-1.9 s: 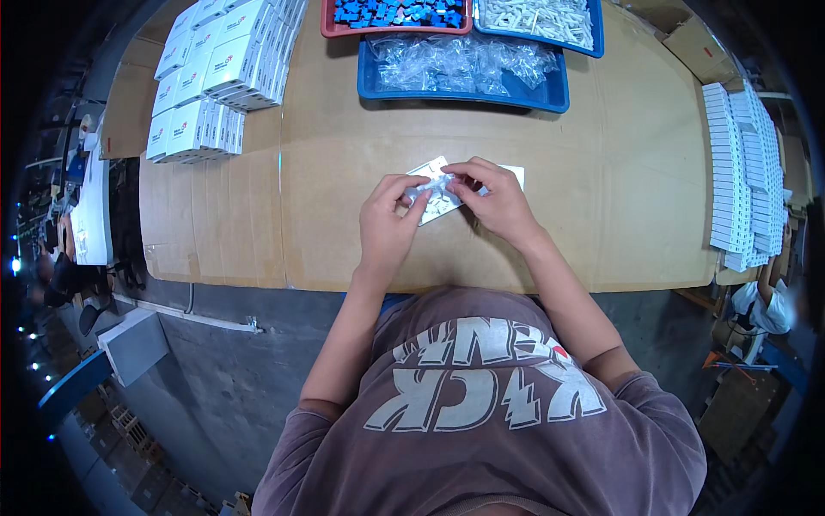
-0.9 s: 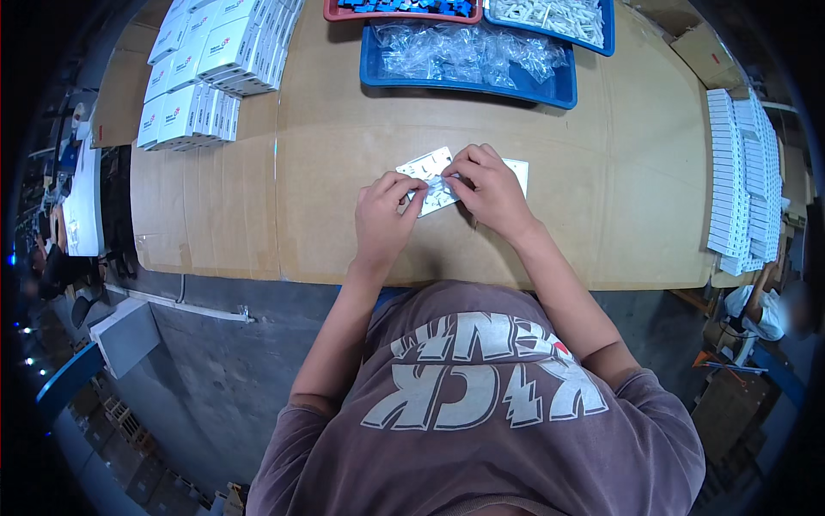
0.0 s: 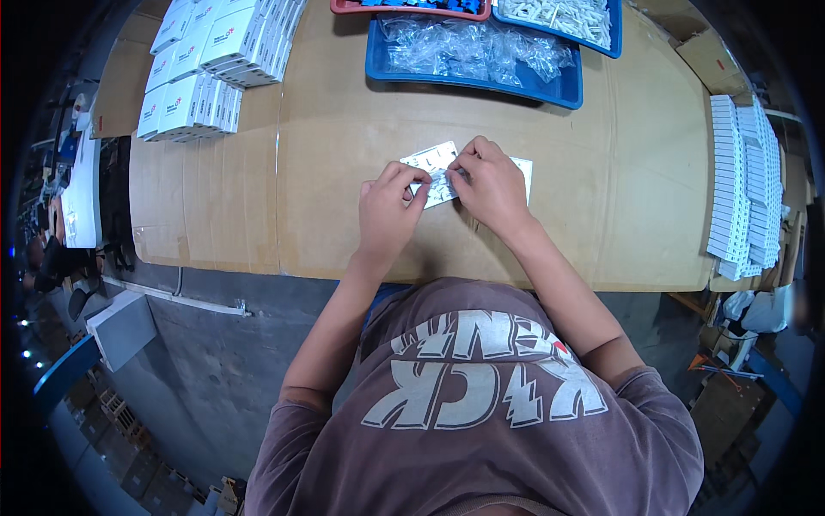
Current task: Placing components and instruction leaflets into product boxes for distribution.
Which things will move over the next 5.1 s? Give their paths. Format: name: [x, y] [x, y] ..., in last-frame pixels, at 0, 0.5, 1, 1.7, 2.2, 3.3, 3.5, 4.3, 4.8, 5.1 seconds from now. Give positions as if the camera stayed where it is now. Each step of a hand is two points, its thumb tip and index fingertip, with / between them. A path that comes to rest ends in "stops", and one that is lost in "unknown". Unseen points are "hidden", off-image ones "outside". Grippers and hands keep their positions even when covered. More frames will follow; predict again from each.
blue plastic connector: hidden hidden hidden hidden hidden outside outside [423, 155] [416, 162] [415, 161]
left hand: [428, 191]/[425, 184] [425, 191]/[427, 182] [429, 206]/[395, 159] [434, 207]/[401, 165] [435, 206]/[404, 164] [436, 204]/[404, 162] [435, 209]/[403, 165] [436, 205]/[394, 151] stops
right hand: [456, 175]/[459, 173] [460, 179]/[457, 174] [476, 129]/[467, 121] outside outside unknown

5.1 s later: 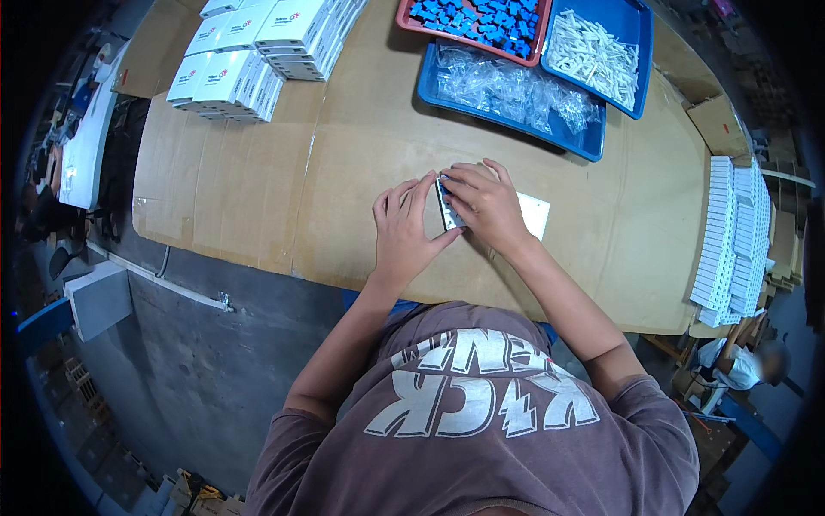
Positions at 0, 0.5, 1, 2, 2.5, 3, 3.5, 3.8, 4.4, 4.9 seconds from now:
white plastic box base: [456, 204] [463, 194] [464, 196] [457, 206] [482, 211] [487, 216] [488, 228] [496, 229] [492, 235] [494, 224]
white square box lid: [532, 215] [532, 215] [531, 212] [554, 186] [546, 175] [501, 187] [494, 208] [500, 203] [493, 207] [497, 199]
small clear bag of parts: [462, 204] [462, 204] [461, 201] [455, 199] [477, 203] [482, 208] [482, 221] [491, 221] [489, 227] [489, 216]
blue plastic connector: [446, 186] [452, 173] [452, 171] [481, 223] [506, 227] [510, 232] [509, 245] [517, 244] [513, 250] [515, 239]
left hand: [456, 231]/[434, 177] [447, 230]/[422, 177] [468, 230]/[442, 177] [422, 179]/[472, 179] [446, 178]/[500, 185] [450, 183]/[497, 187] [456, 193]/[501, 197] [464, 192]/[509, 199] [463, 198]/[504, 207] [463, 193]/[508, 196]
right hand: [449, 202]/[444, 182] [524, 207]/[524, 178] [536, 231]/[537, 212] [567, 192]/[559, 147] [589, 151]/[541, 124] [510, 196]/[482, 174] [496, 213]/[471, 194] [502, 204]/[476, 192] [499, 205]/[474, 204] [501, 199]/[477, 194]

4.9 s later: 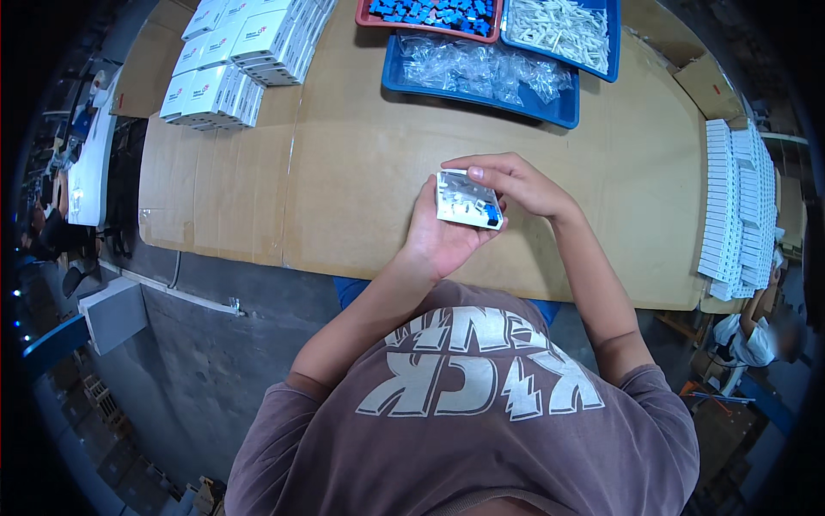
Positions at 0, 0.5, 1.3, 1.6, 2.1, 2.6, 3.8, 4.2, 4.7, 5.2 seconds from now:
white plastic box base: [468, 201] [468, 215] [458, 229] [458, 227] [478, 213] [494, 195] [464, 158] [475, 184] [477, 208] [478, 206]
white square box lid: [463, 173] [458, 189] [471, 214] [474, 224] [486, 215] [494, 207] [465, 169] [477, 196] [478, 222] [479, 218]
left hand: [435, 173]/[480, 173] [431, 180]/[478, 180] [430, 184]/[474, 186] [438, 180]/[480, 186] [487, 210]/[484, 167] [493, 210]/[492, 170] [449, 183]/[435, 154] [478, 210]/[476, 158] [480, 239]/[488, 193] [479, 234]/[489, 190]
right hand: [468, 173]/[447, 173] [462, 193]/[444, 186] [468, 229]/[447, 190] [467, 260]/[454, 192] [489, 193]/[508, 132] [507, 201]/[494, 168] [477, 189]/[477, 166] [485, 204]/[483, 170] [488, 232]/[492, 199] [485, 228]/[492, 195]

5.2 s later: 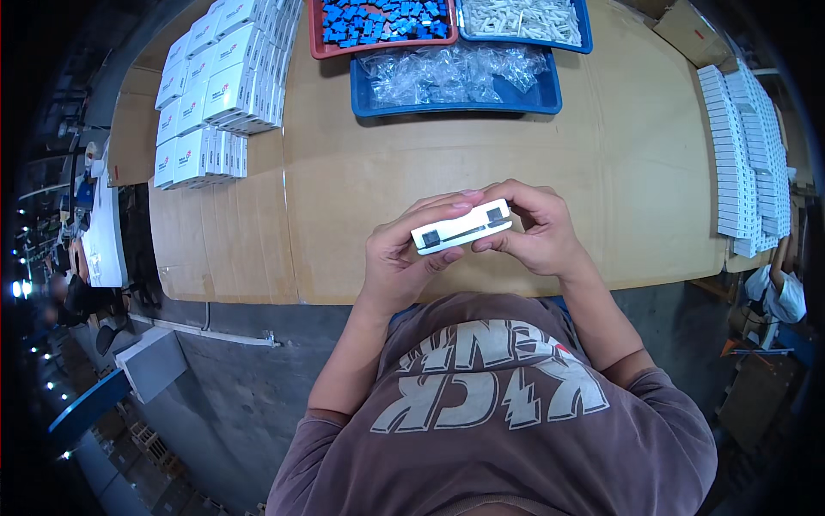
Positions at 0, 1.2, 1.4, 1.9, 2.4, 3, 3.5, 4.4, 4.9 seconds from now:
white plastic box base: [462, 224] [459, 225] [462, 195] [450, 205] [450, 195] [455, 199] [451, 213] [456, 193] [507, 171]
white square box lid: [464, 237] [463, 233] [465, 208] [451, 215] [453, 205] [457, 208] [456, 218] [457, 183] [494, 171]
left hand: [466, 254]/[468, 207] [467, 243]/[454, 209] [452, 224]/[431, 186] [445, 218]/[432, 191] [453, 217]/[427, 174] [449, 220]/[439, 199] [452, 227]/[449, 204] [444, 186]/[438, 177] [488, 230]/[478, 170]
right hand: [474, 244]/[475, 210] [467, 233]/[463, 207] [483, 193]/[482, 165] [468, 215]/[466, 187] [472, 213]/[471, 191] [471, 213]/[464, 178] [477, 217]/[466, 201] [472, 197]/[469, 177] [479, 189]/[499, 129]

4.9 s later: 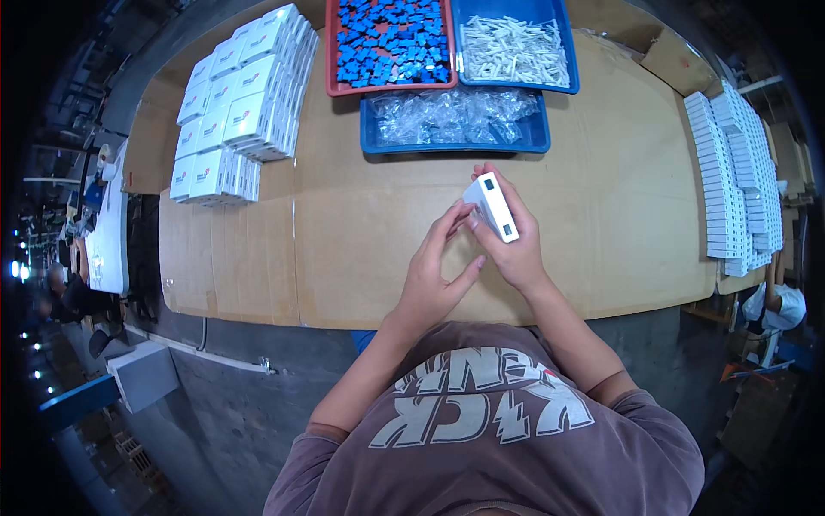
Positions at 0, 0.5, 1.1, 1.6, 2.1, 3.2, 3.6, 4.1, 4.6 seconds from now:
white plastic box base: [492, 208] [605, 183] [744, 213] [742, 205] [742, 197] hidden hidden hidden hidden
white square box lid: [481, 208] [605, 182] [746, 212] [740, 203] [740, 195] hidden hidden hidden hidden
left hand: [476, 261]/[466, 207] [462, 250]/[465, 226] [461, 248]/[465, 238] [464, 254]/[465, 242] [472, 254]/[470, 244] [499, 247]/[495, 231] [422, 230]/[427, 219] [291, 319]/[285, 313] [268, 281]/[252, 278]
right hand: [467, 224]/[485, 170] [613, 184]/[615, 177] [748, 217]/[751, 225] [741, 191]/[749, 205] [736, 184]/[742, 195] [548, 265]/[545, 259] [480, 307]/[478, 300] [481, 276]/[481, 264] [338, 87]/[341, 79]

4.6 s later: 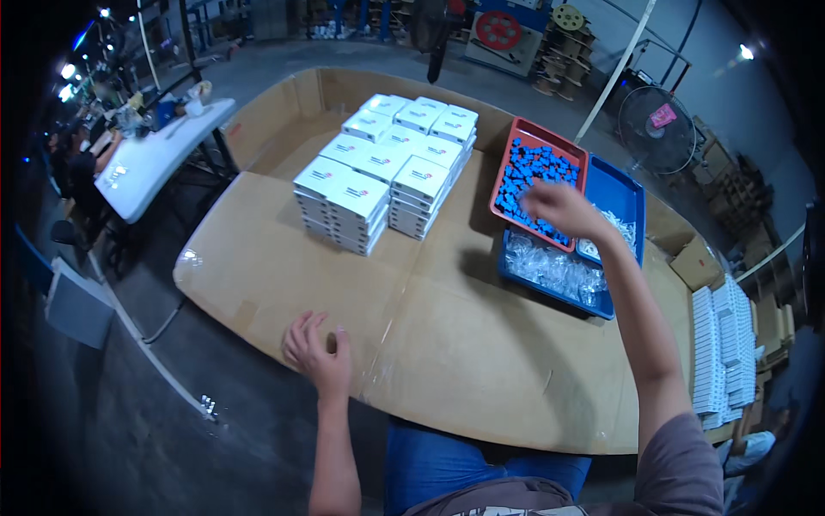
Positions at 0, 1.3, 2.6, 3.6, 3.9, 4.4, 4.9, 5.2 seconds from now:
white plastic box with logo: [462, 115] [448, 74] [538, 383] [561, 397] [551, 389] [553, 384] [546, 391] [556, 393]
left hand: [339, 332]/[325, 318] [334, 345]/[327, 334] [543, 378]/[547, 358] [565, 389]/[566, 393] [555, 383]/[556, 382] [571, 386]/[559, 352] [562, 384]/[555, 355] [560, 381]/[565, 385]
right hand: [529, 209]/[525, 203] [444, 77]/[450, 62] [564, 399]/[578, 378] [576, 430]/[577, 380] [571, 421]/[569, 374] [559, 413]/[571, 369] [564, 410]/[571, 373] [559, 423]/[575, 369]

